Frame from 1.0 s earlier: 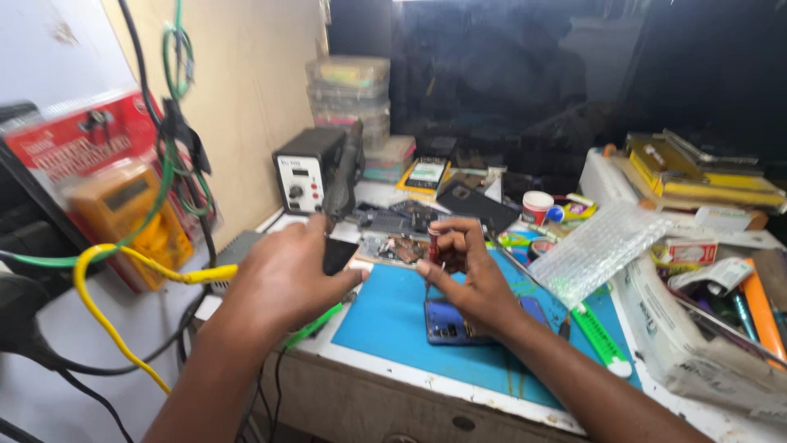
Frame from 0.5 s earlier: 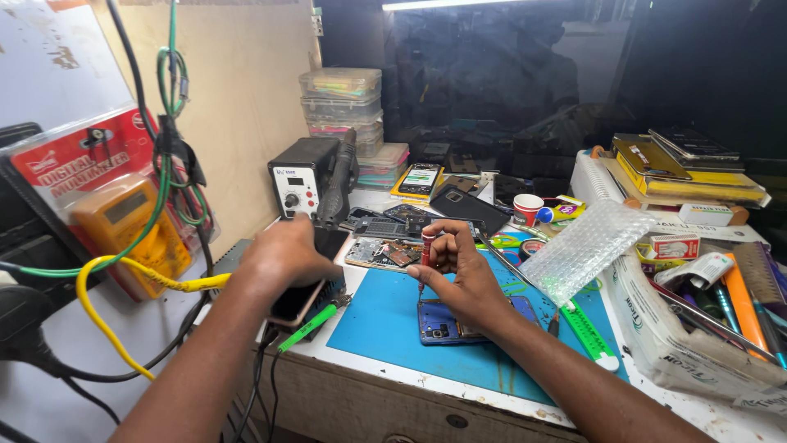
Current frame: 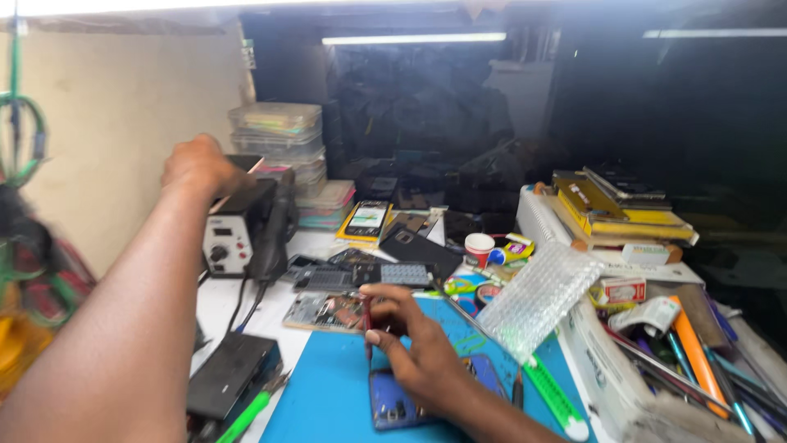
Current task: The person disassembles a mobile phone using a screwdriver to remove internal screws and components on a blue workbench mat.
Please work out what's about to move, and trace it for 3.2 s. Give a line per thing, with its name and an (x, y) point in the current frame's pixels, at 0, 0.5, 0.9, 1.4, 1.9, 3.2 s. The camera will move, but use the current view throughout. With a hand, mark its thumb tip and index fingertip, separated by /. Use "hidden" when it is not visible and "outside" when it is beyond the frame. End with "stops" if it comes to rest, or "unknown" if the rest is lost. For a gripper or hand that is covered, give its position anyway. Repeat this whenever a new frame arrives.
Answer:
black smartphone with rose-gold edge: (239, 166) (245, 180) (222, 196) stops
red precision screwdriver: (366, 322) (363, 316) (356, 322) (362, 324) (370, 320) (394, 304)
left hand: (255, 184)/(216, 165) (266, 191)/(229, 174) (286, 176)/(241, 148) (359, 369)/(353, 350) (371, 394)/(355, 364) (373, 396)/(364, 367)
right hand: (368, 338)/(367, 291) (364, 336)/(365, 294) (353, 342)/(354, 294) (374, 326)/(367, 288) (368, 329)/(371, 280) (392, 309)/(404, 265)

